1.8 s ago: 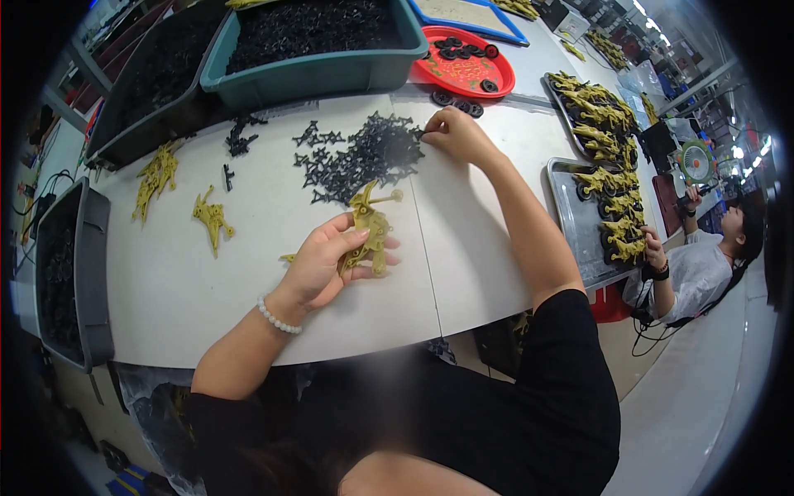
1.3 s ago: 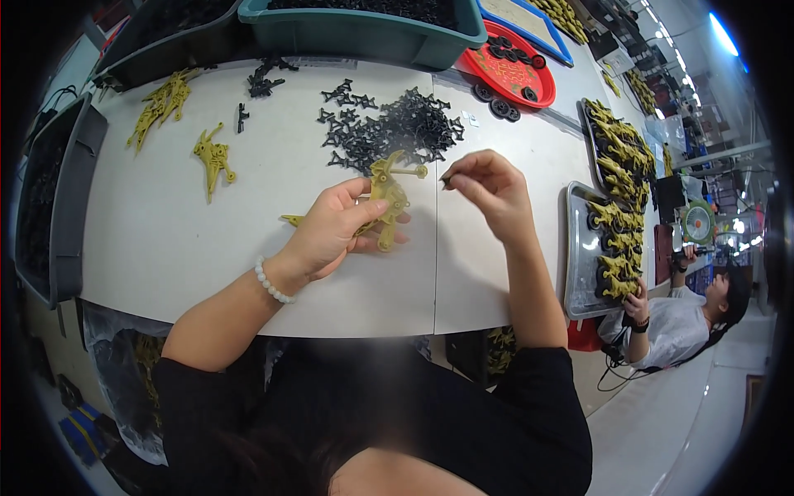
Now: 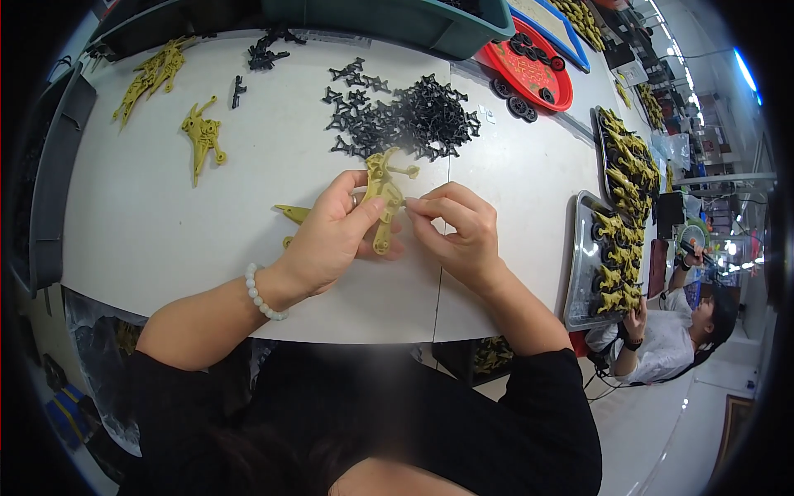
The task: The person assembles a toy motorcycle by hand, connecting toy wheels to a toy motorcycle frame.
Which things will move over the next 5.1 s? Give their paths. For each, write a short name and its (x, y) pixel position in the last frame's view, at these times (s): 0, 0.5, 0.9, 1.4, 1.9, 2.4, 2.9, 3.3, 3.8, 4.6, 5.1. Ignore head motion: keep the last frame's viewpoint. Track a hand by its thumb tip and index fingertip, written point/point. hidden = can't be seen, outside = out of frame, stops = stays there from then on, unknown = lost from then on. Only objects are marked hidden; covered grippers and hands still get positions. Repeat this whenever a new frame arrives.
yellow toy motorcycle frame half: (383, 196) (382, 182) (390, 187) (392, 200) (394, 207) (388, 191) (386, 191) (320, 100) (416, 245) (406, 250) (403, 266)
small black kickstand: (404, 203) (405, 194) (416, 207) (417, 222) (417, 230) (417, 207) (414, 209) (423, 238) (435, 277) (410, 280) (397, 296)
black spoked toy wheel: (516, 107) (516, 107) (516, 105) (478, 170) (439, 192) (433, 167) (429, 158) (366, 65) (466, 244) (446, 258) (434, 282)
black spoked toy wheel: (528, 113) (528, 113) (530, 113) (523, 129) (513, 153) (476, 173) (373, 240) (317, 150) (381, 287) (362, 277) (355, 289)
black toy handlebar: (237, 92) (237, 92) (237, 92) (237, 92) (237, 92) (237, 92) (237, 92) (237, 92) (237, 92) (337, 171) (418, 239)
left hand: (381, 195)/(386, 183) (379, 188)/(381, 171) (382, 186)/(394, 181) (381, 194)/(395, 195) (384, 199)/(396, 202) (367, 162)/(396, 187) (360, 170)/(392, 176) (297, 87)/(333, 99) (407, 218)/(424, 237) (410, 234)/(414, 257) (399, 267)/(391, 281)
right hand: (419, 211)/(413, 203) (423, 204)/(419, 187) (521, 114)/(535, 105) (481, 187)/(494, 155) (457, 207)/(469, 160) (470, 197)/(478, 156) (387, 256)/(376, 218) (450, 175)/(455, 151) (373, 90)/(371, 81) (352, 115)/(356, 105) (428, 247)/(423, 243)

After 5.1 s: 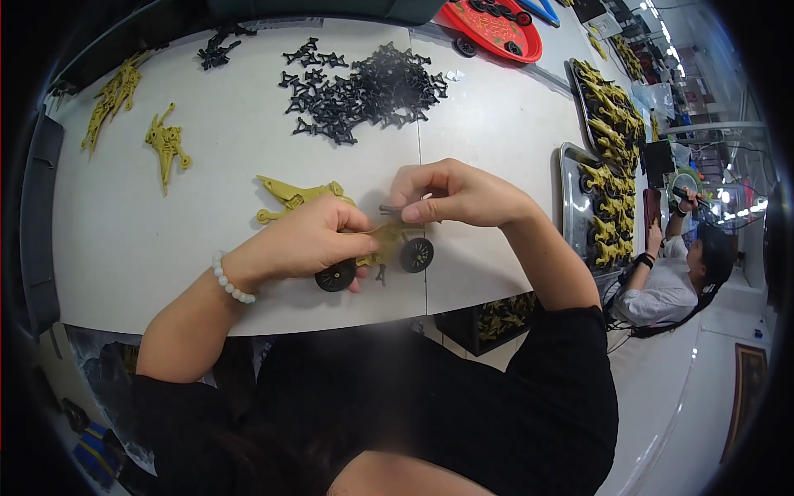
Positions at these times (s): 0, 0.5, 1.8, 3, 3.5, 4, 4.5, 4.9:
yellow toy motorcycle frame half: (382, 242) (380, 253) (376, 244) (368, 181) (358, 187) (365, 174) (376, 186) (376, 183)
matching yellow motorcycle frame half: (304, 197) (304, 197) (304, 197) (367, 188) (364, 193) (373, 181) (380, 197) (375, 193)
small black kickstand: (381, 274) (375, 288) (376, 280) hidden (380, 219) (386, 210) (391, 215) (394, 212)
black spoked toy wheel: (417, 254) (411, 271) (417, 260) hidden hidden (416, 168) (428, 175) (427, 178)
black spoked toy wheel: (335, 273) (330, 282) (326, 274) (328, 226) (327, 232) (334, 227) hidden hidden
black toy handlebar: (392, 211) (377, 225) (393, 209) (351, 142) (363, 135) (357, 137) (384, 156) (378, 162)
left hand: (378, 243)/(373, 259) (374, 258)/(371, 270) (372, 246)/(376, 248) (319, 107)/(377, 165) (348, 145)/(379, 178) (368, 192)/(385, 178) (382, 218)/(386, 192) (372, 212)/(374, 192)
right hand: (404, 218)/(400, 215) (394, 227)/(388, 223) (395, 224)/(392, 214) (422, 183)/(390, 162) (402, 186)/(372, 169) (406, 177)/(409, 125) (387, 198)/(389, 170) (388, 197)/(386, 172)

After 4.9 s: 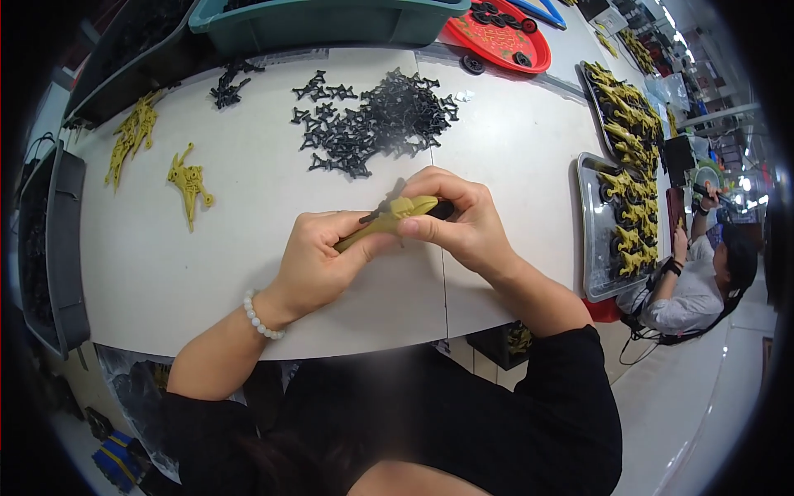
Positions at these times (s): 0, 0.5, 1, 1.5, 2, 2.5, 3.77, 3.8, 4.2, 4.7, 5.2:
yellow toy motorcycle frame half: (391, 216) (396, 212) (388, 217) (383, 226) (356, 191) (347, 188) (351, 187) (351, 187) (371, 198) (485, 222) (631, 215)
matching yellow motorcycle frame half: (393, 222) (400, 219) (391, 223) (391, 233) (363, 199) (355, 194) (355, 196) (356, 196) (374, 208) (496, 235) (633, 221)
small black kickstand: (410, 243) (414, 239) (415, 247) (415, 255) hidden hidden (390, 200) (393, 202) (405, 226) hidden hidden
black spoked toy wheel: (440, 208) (460, 196) (447, 210) (445, 217) (403, 179) (384, 158) (386, 149) (388, 150) (419, 178) hidden hidden
black spoked toy wheel: hidden hidden hidden hidden (373, 242) (364, 247) (356, 248) (356, 248) (365, 254) (449, 255) hidden
black toy handlebar: (390, 198) (411, 178) (395, 194) (372, 203) (319, 183) (313, 167) (311, 169) (313, 170) (340, 186) (497, 189) hidden
left hand: (389, 244)/(390, 224) (388, 247)/(379, 211) (384, 246)/(383, 221) (388, 250)/(389, 227) (356, 220)/(365, 192) (339, 202)/(352, 190) (342, 190)/(356, 182) (343, 190)/(356, 183) (371, 214)/(376, 204) (398, 266)/(400, 211) (384, 242)/(393, 210)
right hand: (402, 230)/(400, 205) (426, 204)/(411, 184) (414, 221)/(403, 194) (411, 221)/(395, 198) (384, 240)/(391, 207) (384, 239)/(383, 201) (358, 258)/(368, 253) (358, 257)/(367, 253) (415, 217)/(404, 160) (514, 235)/(511, 210) (640, 209)/(634, 213)

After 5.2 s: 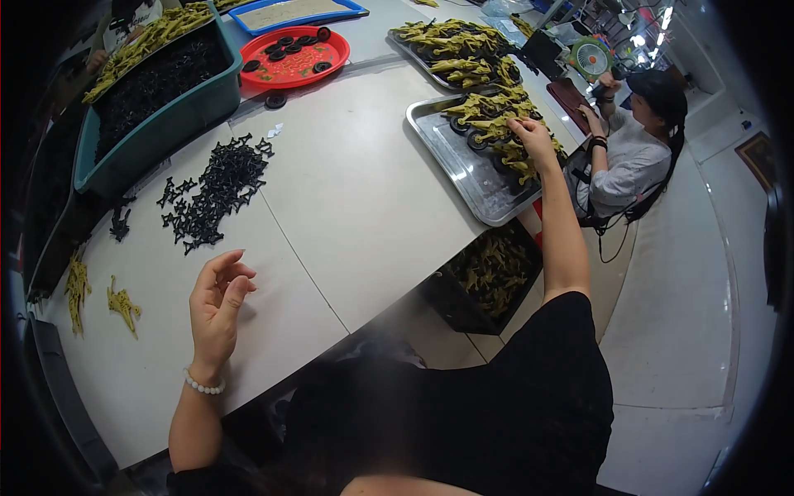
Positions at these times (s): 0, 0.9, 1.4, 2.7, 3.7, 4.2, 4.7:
handful of yellow frame parts: hidden hidden hidden hidden (260, 488) (135, 473) (111, 328)
left hand: (243, 281)/(243, 254) (81, 438)/(59, 380) (232, 488)/(224, 493) (257, 452)/(266, 456) (252, 481)/(253, 484) (122, 474)/(114, 456) (87, 363)/(53, 350)
right hand: (509, 118)/(510, 125) (280, 323)/(249, 312) (283, 364)/(252, 363) (253, 410)/(230, 417) (249, 418)/(229, 424) (246, 398)/(226, 400) (249, 392)/(229, 393)

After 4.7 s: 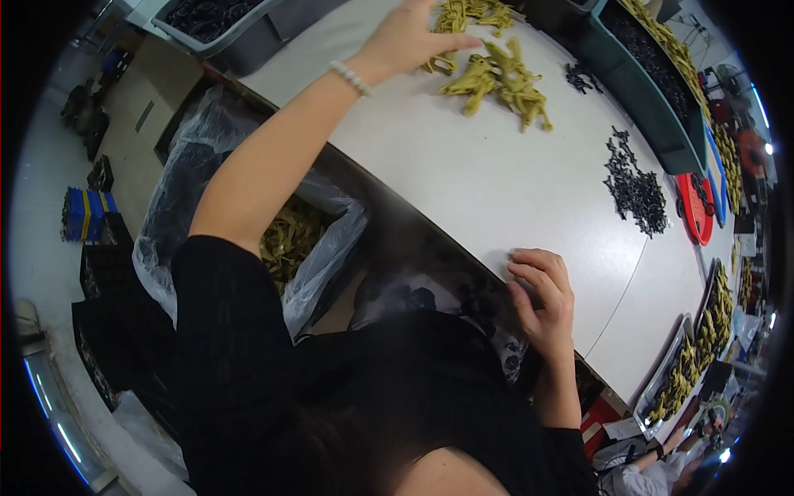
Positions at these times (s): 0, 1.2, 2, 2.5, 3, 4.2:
handful of yellow frame parts: hidden hidden hidden hidden (242, 250) (425, 46)
left hand: (466, 41)/outside (296, 308)/(308, 290) (303, 298)/(309, 284) (303, 288)/(303, 278) (236, 237)/(234, 225) (228, 159)/(217, 146)

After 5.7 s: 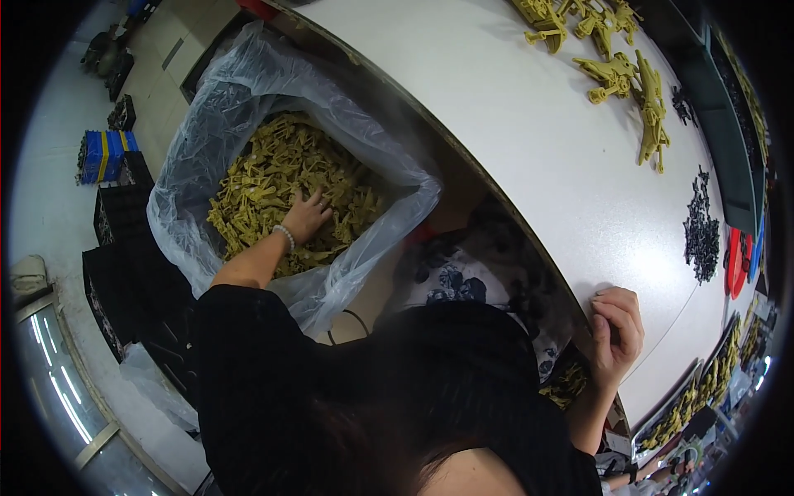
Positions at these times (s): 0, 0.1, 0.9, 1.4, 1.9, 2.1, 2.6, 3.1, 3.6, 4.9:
handful of yellow frame parts: hidden hidden hidden hidden hidden hidden hidden (301, 194) (475, 3) (577, 13)
left hand: (318, 220)/(331, 206) (319, 219)/(329, 207) (318, 223)/(322, 216) (318, 225)/(322, 219) (318, 223)/(321, 216) (317, 223)/(320, 214) (329, 226)/(322, 202) (314, 203)/(304, 188) (469, 49)/outside (600, 123)/(605, 105)

